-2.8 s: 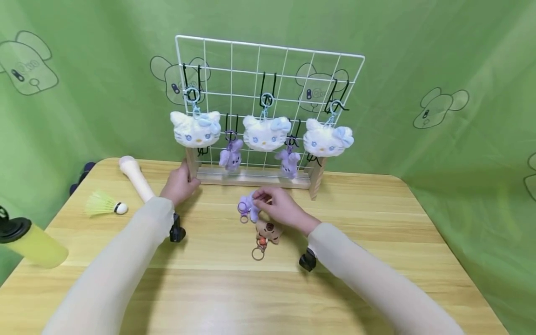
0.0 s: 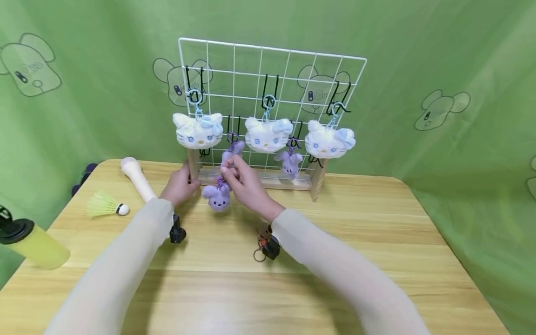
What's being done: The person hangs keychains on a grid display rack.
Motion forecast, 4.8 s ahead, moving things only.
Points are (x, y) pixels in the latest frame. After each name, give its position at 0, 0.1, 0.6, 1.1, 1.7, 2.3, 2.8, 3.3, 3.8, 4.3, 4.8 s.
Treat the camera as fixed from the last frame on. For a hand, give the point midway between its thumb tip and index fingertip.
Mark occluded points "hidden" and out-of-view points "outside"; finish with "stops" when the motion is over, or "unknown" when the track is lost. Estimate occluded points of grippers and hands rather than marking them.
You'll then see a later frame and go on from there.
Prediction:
purple plush bunny keychain: (218, 197) (214, 194) (206, 184) (202, 180) (204, 177) (204, 175) (208, 172) stops
brown plush capybara keychain: (265, 240) (265, 240) (265, 240) (265, 240) (265, 240) (265, 240) (265, 240) (265, 240) (270, 249) (271, 248) (281, 246)
left hand: (212, 171) (212, 171) (210, 165) stops
right hand: (236, 170) (231, 167) (222, 159) (221, 155) (223, 153) (223, 155) (236, 172) (269, 231) (269, 250) (274, 254) (277, 249)

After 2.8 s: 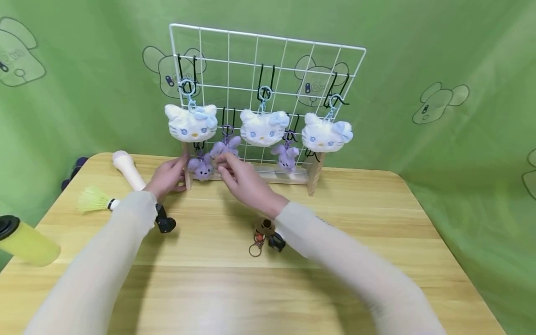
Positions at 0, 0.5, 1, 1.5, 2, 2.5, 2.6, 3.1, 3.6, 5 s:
brown plush capybara keychain: (264, 230) (264, 230) (265, 245) (266, 244) (276, 241) (282, 245) (284, 244) (305, 222) (319, 193) (311, 180)
right hand: (231, 167) (265, 227) (265, 246) (270, 249) (274, 245) (290, 224) (293, 220) (315, 197) (334, 171) (330, 163)

